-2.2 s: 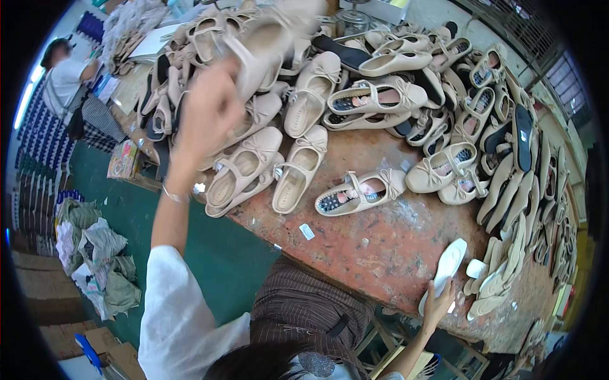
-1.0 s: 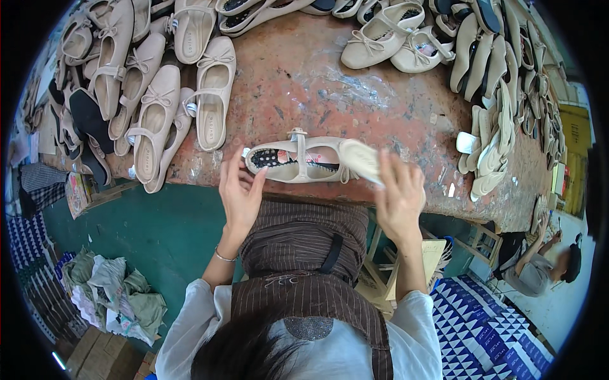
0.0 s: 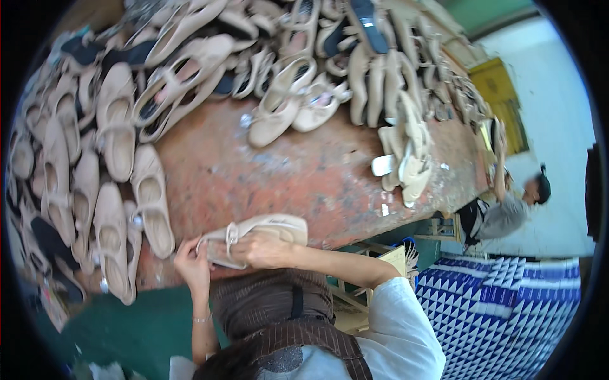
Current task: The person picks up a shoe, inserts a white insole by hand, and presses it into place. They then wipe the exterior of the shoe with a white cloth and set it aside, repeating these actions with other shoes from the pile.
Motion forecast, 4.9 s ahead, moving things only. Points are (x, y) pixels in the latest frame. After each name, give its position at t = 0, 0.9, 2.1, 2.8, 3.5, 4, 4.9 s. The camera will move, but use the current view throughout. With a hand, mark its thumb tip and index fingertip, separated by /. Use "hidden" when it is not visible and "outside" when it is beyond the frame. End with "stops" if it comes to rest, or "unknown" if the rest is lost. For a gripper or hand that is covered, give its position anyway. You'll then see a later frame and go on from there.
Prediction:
beige strap shoe with bow: (253, 237) (262, 206) (260, 203) (33, 140) (27, 146) hidden hidden
white and beige insole: (259, 241) (266, 222) (262, 210) hidden hidden hidden hidden
beige strap shoe with bow: (358, 84) (358, 84) (358, 84) (358, 84) (353, 85) (249, 238) (236, 237)
white and beige insole: hidden hidden hidden (415, 138) (418, 160) (308, 229) (245, 237)
left hand: (203, 242)/(202, 238) (279, 268)/(270, 250) (273, 263)/(270, 244) unknown
right hand: (242, 258)/(226, 251) (274, 233)/(271, 209) (256, 208)/(256, 196) (410, 129)/(413, 125) (428, 165)/(425, 144) (313, 240)/(305, 224) (239, 251)/(229, 245)

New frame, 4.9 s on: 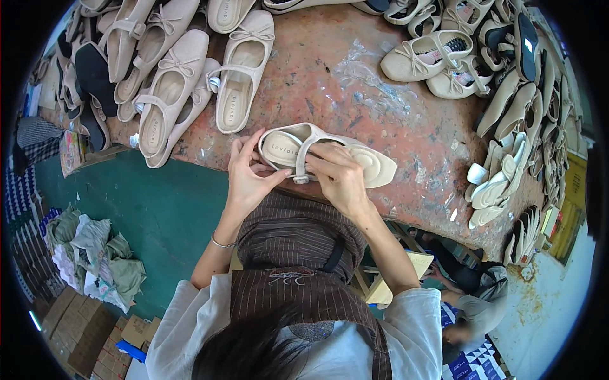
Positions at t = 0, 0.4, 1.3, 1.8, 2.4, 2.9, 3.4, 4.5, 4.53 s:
beige strap shoe with bow: (319, 152) (317, 155) (338, 152) (353, 136) (354, 136) (340, 129) hidden hidden hidden
white and beige insole: (328, 157) (326, 158) (342, 150) (348, 149) (351, 148) (335, 139) hidden hidden hidden
beige strap shoe with bow: (495, 109) (495, 109) (495, 109) (495, 109) (495, 109) (495, 109) (495, 109) (333, 154) (333, 153)
white and beige insole: hidden hidden hidden hidden hidden hidden (506, 167) (388, 177) (383, 172)
left hand: (288, 171)/(265, 128) (280, 146)/(266, 131) (291, 165)/(285, 169) (330, 209)/(339, 188) (333, 211)/(343, 191) (333, 200)/(337, 183) unknown
right hand: (312, 167)/(306, 156) (314, 167)/(302, 157) (368, 135)/(372, 123) (346, 155)/(353, 128) (339, 160)/(352, 131) (328, 132)/(336, 115) (508, 169)/(520, 171) (369, 184)/(365, 169) (364, 181)/(360, 167)

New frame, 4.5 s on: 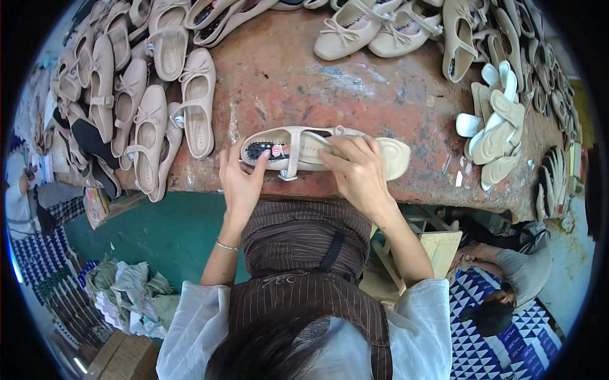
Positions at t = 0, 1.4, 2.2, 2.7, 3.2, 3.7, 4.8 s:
beige strap shoe with bow: (303, 150) (306, 152) (323, 124) (323, 124) (323, 125) (320, 125) hidden
white and beige insole: (350, 153) (315, 157) (322, 149) (323, 141) (324, 137) (320, 136) hidden
left hand: (260, 154)/(240, 138) (255, 139)/(255, 138) (328, 194)/(331, 164) (328, 195)/(330, 171) (324, 197)/(329, 174) (318, 191)/(320, 169) (434, 58)/(426, 52)
right hand: (334, 167)/(323, 155) (295, 170)/(285, 160) (320, 162)/(322, 148) (316, 156)/(323, 132) (316, 147)/(332, 115) (315, 123)/(319, 109) (543, 130)/(536, 115)

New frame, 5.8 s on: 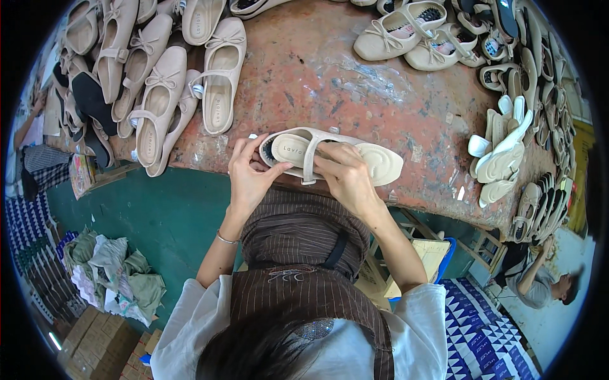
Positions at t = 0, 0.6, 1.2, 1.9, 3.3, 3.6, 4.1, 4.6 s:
beige strap shoe with bow: (322, 155) (317, 155) (325, 154) (345, 120) (360, 117) outside hidden hidden
white and beige insole: (336, 158) (330, 160) (334, 151) (341, 133) (339, 125) hidden hidden hidden
beige strap shoe with black sole: (505, 16) (505, 16) (505, 16) (505, 16) (505, 16) (505, 16) (505, 16) outside
white and beige insole: hidden hidden hidden hidden hidden (512, 139) (481, 146) (479, 138)
white and beige insole: hidden hidden hidden hidden hidden hidden (474, 157) (471, 144)
left hand: (288, 164)/(266, 135) (278, 147)/(269, 138) (274, 143)/(272, 147) (339, 199)/(343, 179) (333, 182)/(334, 161) (167, 76)/(156, 57) (466, 62)/(476, 41) (487, 5)/outside
right hand: (321, 170)/(314, 156) (313, 173)/(305, 164) (332, 171)/(329, 154) (341, 140)/(344, 115) (335, 135)/(329, 127) (500, 147)/(506, 148) (489, 153)/(502, 159) (480, 152)/(496, 154)

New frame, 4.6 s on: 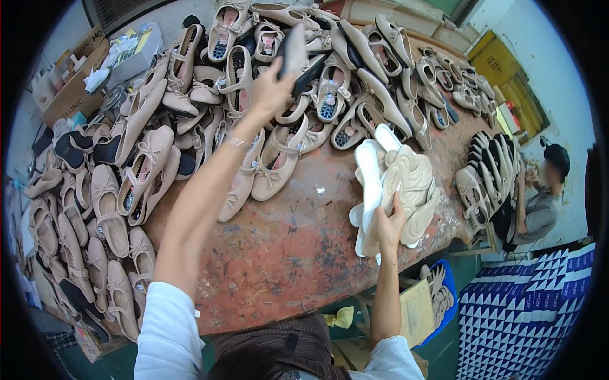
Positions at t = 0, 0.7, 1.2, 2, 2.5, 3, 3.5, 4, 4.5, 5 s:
beige strap shoe with black sole: (293, 53) (213, 193) (224, 189) (221, 303) (215, 304) (213, 306) (217, 302) (225, 293) (225, 281) (226, 279)
white and beige insole: (371, 195) (332, 267) (363, 295) (258, 298) (227, 302) (229, 302) (230, 295) (231, 282) (238, 286) (240, 282)
white and beige insole: (368, 204) (271, 261) (305, 231) stops
white and beige insole: hidden (283, 262) (316, 245) stops
left hand: (290, 76)/(279, 63) (268, 255)/(272, 252) (248, 219)/(225, 209) (200, 314)/(180, 301) (212, 320)/(186, 299) (193, 302)/(190, 300) (191, 303)/(191, 303) (268, 320)/(253, 307) (269, 326)/(263, 308) (269, 326)/(261, 309)
right hand: (378, 207)/(398, 191) (332, 279)/(333, 240) (386, 275)/(365, 267) (251, 312)/(239, 306) (221, 313)/(216, 312) (219, 316)/(208, 307) (235, 313)/(227, 306) (225, 272)/(228, 249) (236, 289)/(223, 272) (236, 284)/(225, 271)

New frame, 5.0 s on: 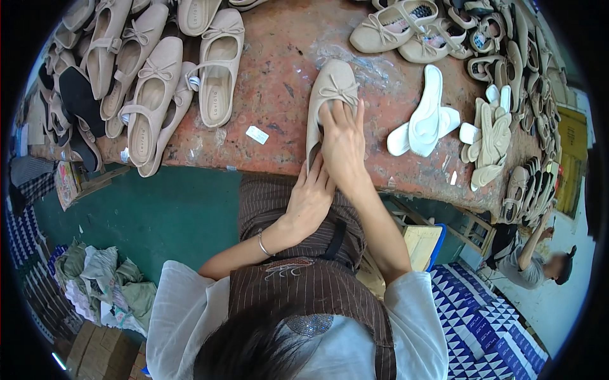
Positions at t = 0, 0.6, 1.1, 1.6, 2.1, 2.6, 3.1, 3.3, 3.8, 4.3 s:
white and beige insole: (426, 112) (426, 112) (426, 112) (417, 108) (400, 127) (439, 133) (382, 156) (346, 145) (322, 143) (327, 148)
beige strap shoe with bow: outside outside outside outside outside (392, 88) (320, 140) (316, 140) stops
beige strap shoe with bow: (393, 26) (393, 26) (393, 26) (393, 26) (393, 26) (416, 80) (419, 121) stops
right hand: (330, 124)/(324, 103) (334, 122)/(339, 97) (323, 114)/(323, 112) (420, 110)/(436, 107) (405, 123)/(397, 108) (461, 134)/(439, 112) (371, 169)/(363, 154) (336, 159)/(325, 147) (309, 153)/(302, 148) (308, 169)/(293, 152)

